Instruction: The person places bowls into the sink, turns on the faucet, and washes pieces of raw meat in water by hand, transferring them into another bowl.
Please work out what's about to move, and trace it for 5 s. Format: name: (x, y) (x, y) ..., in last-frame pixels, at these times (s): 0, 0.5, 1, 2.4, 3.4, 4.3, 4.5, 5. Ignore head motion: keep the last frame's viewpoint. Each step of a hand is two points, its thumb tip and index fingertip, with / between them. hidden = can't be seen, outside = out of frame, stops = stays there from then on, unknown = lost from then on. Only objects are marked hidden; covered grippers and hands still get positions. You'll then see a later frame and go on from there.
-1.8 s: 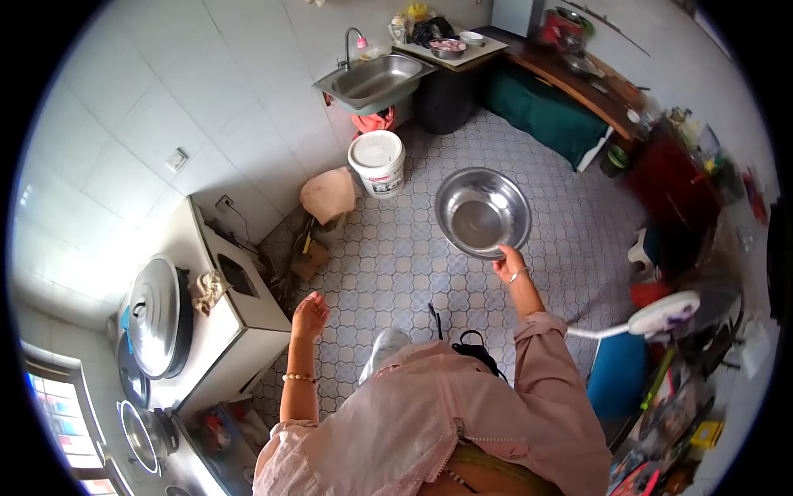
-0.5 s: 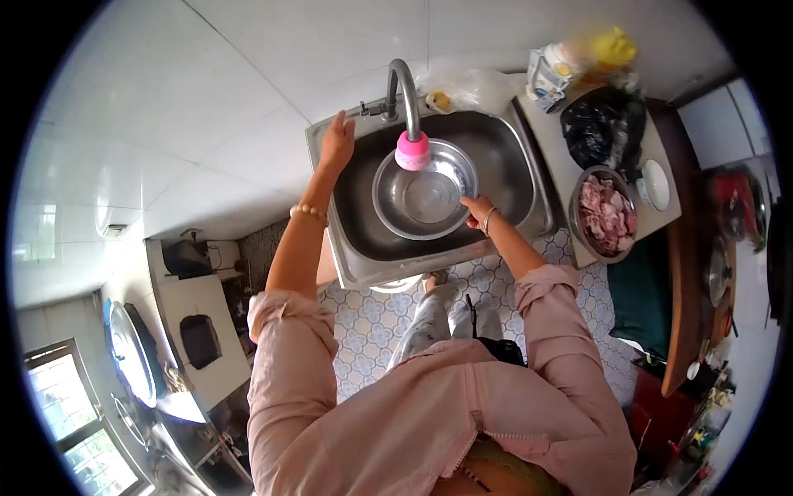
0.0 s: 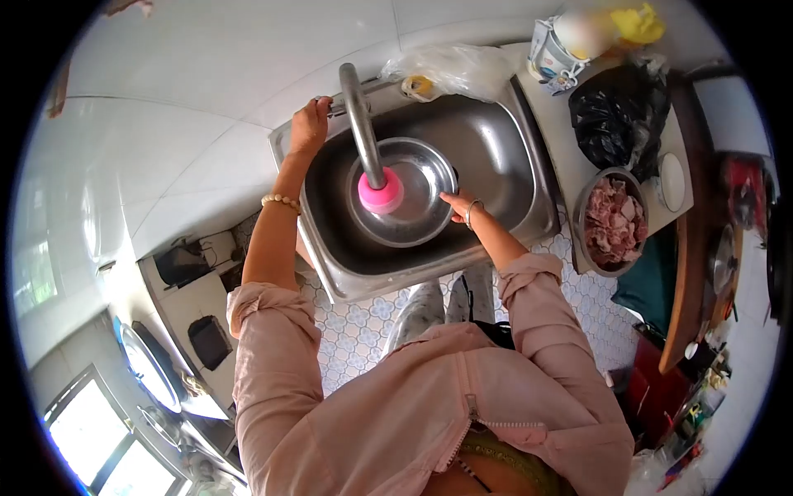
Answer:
large steel basin: (401, 192) (534, 196) stops
steel bowl: (612, 222) (612, 222) (605, 219) (569, 204) (619, 206) (596, 191) (576, 199) (560, 222)
raw meat pieces: (615, 222) (615, 222) (589, 210) (580, 210) (591, 216) stops
metal faucet handle: (327, 108) (302, 117) (511, 84) stops
left hand: (324, 98)/(328, 103) (301, 125)/(308, 122) (551, 231)/(544, 205) (540, 203)/(531, 192) (550, 210)/(521, 191) (559, 208)/(545, 197) (548, 219)/(538, 198) (539, 210)/(520, 191)
right hand: (439, 191)/(445, 194) (628, 275)/(628, 260) (646, 225)/(642, 216) (596, 184)/(591, 161) (626, 156)/(616, 138) (632, 180)/(628, 151) (616, 200)/(611, 174) (588, 237)/(580, 241)

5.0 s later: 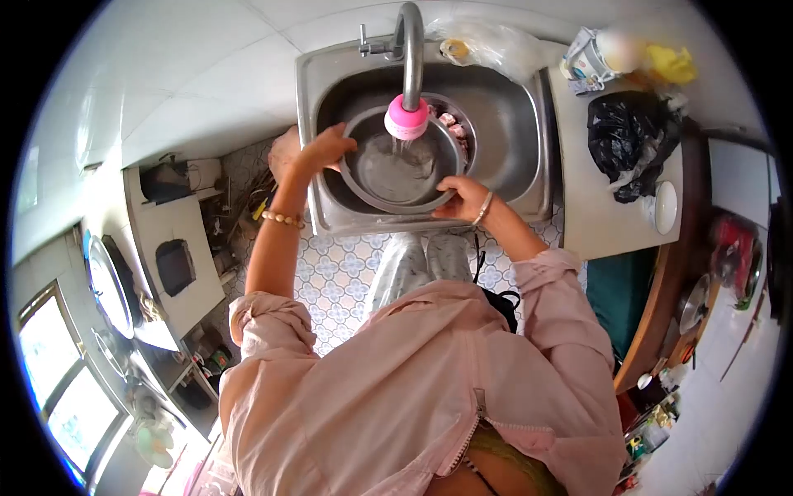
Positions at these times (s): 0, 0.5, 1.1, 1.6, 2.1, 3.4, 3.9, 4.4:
steel bowl: (400, 161) (445, 141) (460, 134) (523, 143) (585, 218) (602, 215) stops
raw meat pieces: (452, 126) (452, 126) (452, 126) (437, 152) (436, 150) (428, 143) (431, 131) (424, 139)
left hand: (359, 142)/(356, 129) (420, 165)/(416, 153) (405, 153)/(404, 148) (421, 171)/(429, 134) (407, 159)/(421, 140) (427, 151)/(423, 125) (425, 165)/(421, 139) (418, 149)/(412, 136)
right hand: (441, 183)/(434, 188) (476, 178)/(497, 149) (478, 171)/(509, 138) (527, 190)/(531, 177) (577, 260)/(571, 248) (426, 132)/(429, 139) (444, 145)/(445, 133) (421, 139)/(436, 124)

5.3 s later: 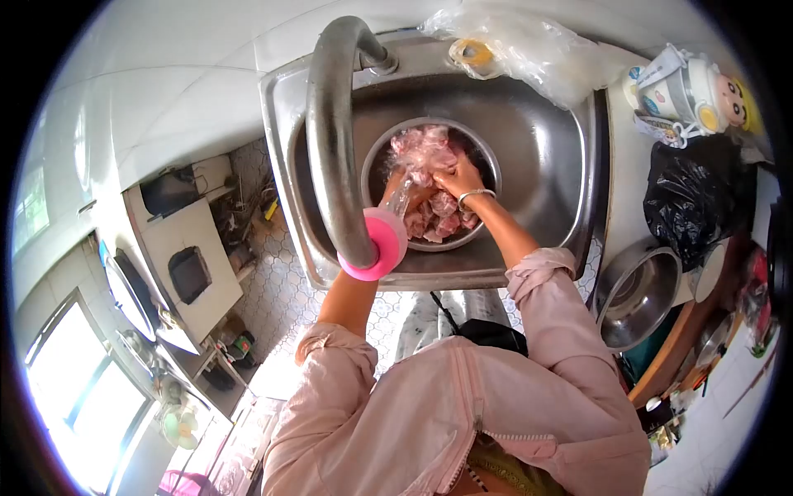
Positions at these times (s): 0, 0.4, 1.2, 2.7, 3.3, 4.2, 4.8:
left hand: (411, 199)/(403, 174) (418, 208)/(427, 174) (426, 213)/(406, 185) (406, 197)/(406, 187) (436, 200)/(423, 187) (405, 218)/(406, 209) (416, 190)/(410, 164)
right hand: (433, 174)/(452, 155) (466, 182)/(460, 168) (435, 185)/(451, 163) (430, 178)/(436, 169) (444, 166)/(455, 161) (466, 202)/(464, 197) (443, 157)/(445, 157)

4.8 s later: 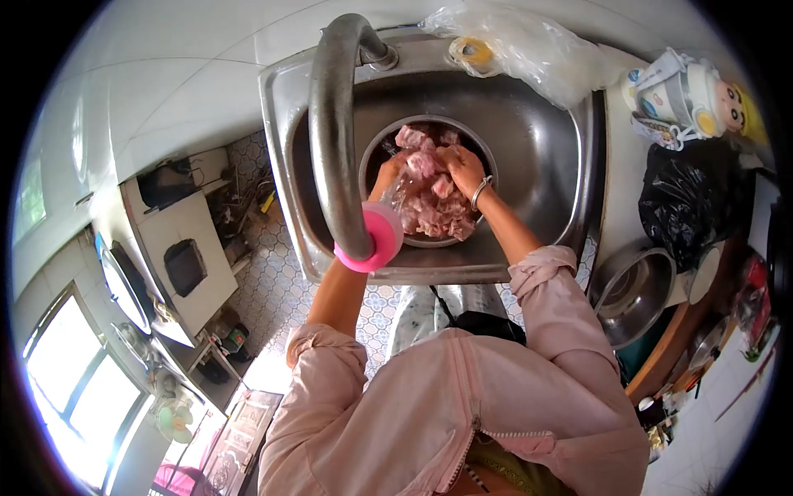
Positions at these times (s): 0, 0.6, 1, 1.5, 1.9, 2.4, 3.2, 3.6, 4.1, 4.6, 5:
steel bowl: (633, 295) (633, 295) (633, 295) (633, 295) (633, 295) (633, 295) (633, 295) (633, 295) (608, 286) (531, 189) (513, 186)
raw meat pieces: (429, 181) (433, 179) (432, 177) (436, 184) (434, 182) (432, 184) (444, 198) (447, 205) (444, 197) (429, 188) (423, 189)
left hand: (413, 185)/(407, 159) (438, 226)/(421, 184) (432, 211)/(430, 181) (416, 203)/(414, 194) (443, 222)/(458, 178) (431, 201)/(439, 173) (444, 217)/(461, 180) (434, 191)/(445, 183) (424, 231)/(442, 220) (428, 193)/(439, 180) (429, 199)/(425, 186)
right hand: (441, 153)/(443, 153) (448, 191)/(452, 166) (444, 175)/(456, 158) (462, 181)/(470, 150) (461, 170)/(466, 155) (455, 159)/(449, 155) (510, 245)/(516, 219) (608, 325)/(594, 297) (566, 324)/(569, 308) (531, 253)/(539, 231) (526, 248)/(563, 221)

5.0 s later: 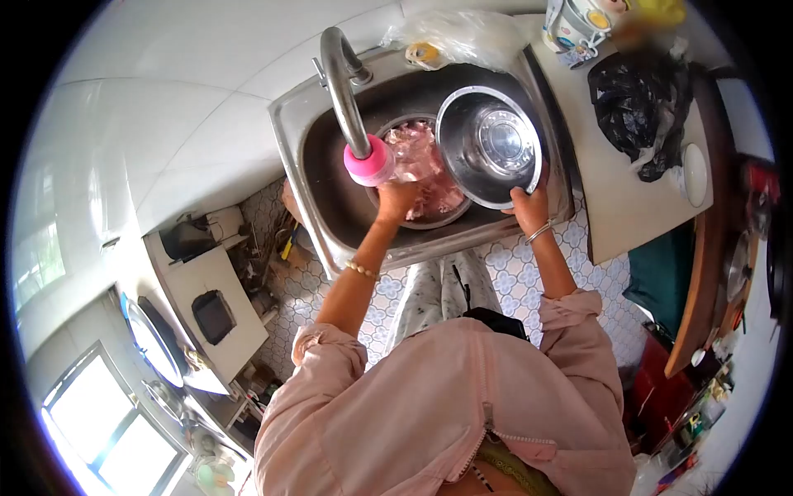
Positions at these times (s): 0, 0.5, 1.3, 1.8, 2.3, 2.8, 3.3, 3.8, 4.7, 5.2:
steel bowl: (489, 146) (489, 162) (525, 169) (525, 175) (530, 172) (527, 170) (524, 168) (519, 172) (528, 178) (529, 177)
raw meat pieces: (416, 164) (417, 173) (417, 173) (417, 173) (427, 172) (436, 172) (434, 171) (435, 165) (434, 170) (420, 165)
metal faucet handle: (321, 73) (321, 73) (322, 77) (316, 72) (341, 72) stops
left hand: (424, 174)/(419, 167) (478, 191)/(491, 164) (334, 88)/(336, 88) (319, 62)/(325, 57) (415, 175)/(393, 138) (431, 184)/(431, 157) (432, 167)/(431, 153) (434, 157)/(434, 151) (460, 187)/(458, 147) (460, 183)/(455, 153)
right hand: (515, 189)/(540, 160) (514, 199)/(514, 177) (548, 216)/(543, 201) (548, 221)/(544, 204) (549, 219)/(543, 205) (548, 215)/(542, 200) (547, 212)/(544, 197) (540, 214)/(540, 198) (547, 224)/(547, 206) (548, 223)/(547, 206)

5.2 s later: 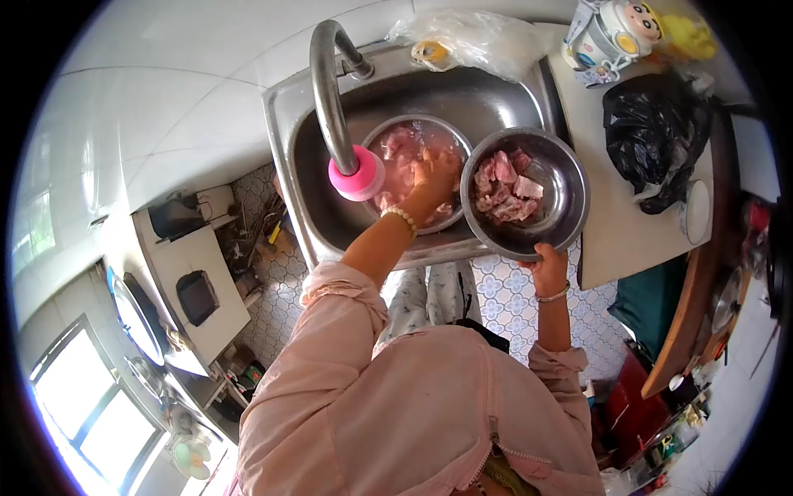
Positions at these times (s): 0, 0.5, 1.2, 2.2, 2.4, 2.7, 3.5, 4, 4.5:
raw meat pieces: (413, 169) (420, 175) (408, 180) (416, 183) (421, 178) (415, 171) (427, 184) (408, 180) (438, 171)
left hand: (453, 190)/(451, 158) (448, 173)/(437, 153) (392, 170)/(391, 159) (422, 178)/(399, 133) (443, 181)/(428, 135) (436, 174)/(447, 154) (445, 173)/(440, 158) (397, 163)/(395, 142) (446, 177)/(441, 150)

